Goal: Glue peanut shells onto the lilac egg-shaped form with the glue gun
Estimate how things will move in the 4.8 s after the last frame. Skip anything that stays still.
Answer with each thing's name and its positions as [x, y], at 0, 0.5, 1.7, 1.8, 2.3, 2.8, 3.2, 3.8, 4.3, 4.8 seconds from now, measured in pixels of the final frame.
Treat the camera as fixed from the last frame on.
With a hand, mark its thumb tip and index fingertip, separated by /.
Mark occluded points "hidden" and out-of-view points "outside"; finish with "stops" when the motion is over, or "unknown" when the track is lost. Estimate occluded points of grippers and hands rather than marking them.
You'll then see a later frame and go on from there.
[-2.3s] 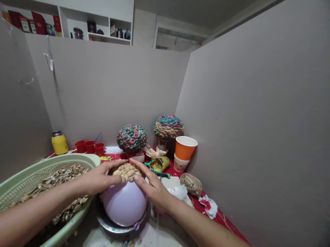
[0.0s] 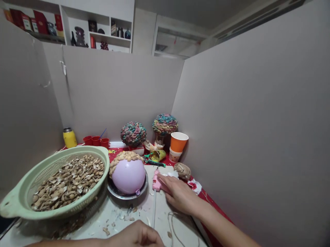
pink hot glue gun: [157, 181] [159, 184] [170, 172] [168, 182] [162, 192] [159, 192] [161, 192] [171, 193] [164, 198] [169, 209]
right hand: [169, 193]/[157, 176] [168, 192]/[155, 172] [159, 178]/[158, 185] [155, 187]/[156, 196] [148, 197]/[152, 207] [146, 198]/[150, 206] [147, 197]/[152, 211] [154, 197]/[152, 205] [152, 204]/[144, 210] [153, 217]/[143, 221]

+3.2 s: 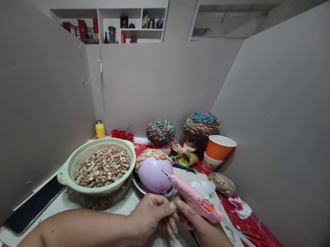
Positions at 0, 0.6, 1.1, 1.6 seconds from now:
pink hot glue gun: [195, 199] [212, 204] [202, 208] [211, 224]
left hand: [176, 203]/[175, 220] [170, 188]/[175, 207] [180, 207]/[172, 215] [161, 179]/[160, 197]
right hand: [176, 200]/[181, 216] [187, 202]/[182, 210] [184, 209]/[172, 212] [188, 225]/[172, 223]

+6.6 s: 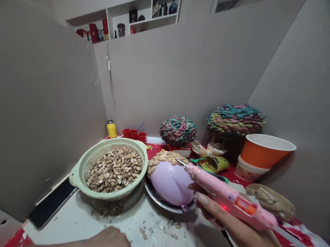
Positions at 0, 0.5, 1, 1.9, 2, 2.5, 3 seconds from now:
pink hot glue gun: hidden [226, 201] [239, 203] [220, 211] [211, 211] [214, 221] [219, 207]
left hand: outside [145, 238]/[149, 219] [161, 226]/[157, 236] [175, 213]/[174, 230] [175, 208]/[176, 231] [180, 213]/[181, 226] outside

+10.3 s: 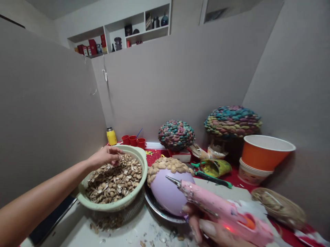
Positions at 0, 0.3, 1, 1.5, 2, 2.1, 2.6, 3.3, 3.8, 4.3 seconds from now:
pink hot glue gun: hidden [221, 210] [219, 205] [222, 203] [218, 204] [218, 204] [219, 205] [211, 232] [229, 216] [217, 213]
peanut shell piece: hidden [128, 162] [189, 205] [188, 202] [187, 203] [187, 203] [187, 206] [187, 205] [186, 204] [187, 211]
left hand: [123, 157]/[124, 155] [131, 164]/[128, 161] [205, 211]/[188, 202] [192, 207]/[186, 196] [191, 210]/[183, 196] [191, 211]/[182, 197] [191, 211]/[187, 203] [193, 215]/[184, 207] [187, 206]/[184, 200] [198, 222]/[184, 206]

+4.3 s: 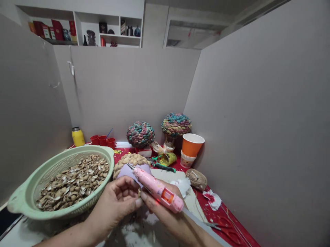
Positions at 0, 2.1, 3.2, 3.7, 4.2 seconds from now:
pink hot glue gun: [158, 189] [174, 211] [164, 188] [162, 190] [169, 186]
peanut shell piece: [139, 194] [136, 185] [142, 198] stops
left hand: [145, 200]/[139, 191] [135, 183]/[133, 180] [141, 197]/[139, 193] [141, 200]/[140, 195] [141, 201]/[136, 196]
right hand: [143, 193]/[145, 202] [146, 205]/[149, 207] [144, 192]/[153, 205] [143, 192]/[150, 204] [148, 188]/[155, 202]

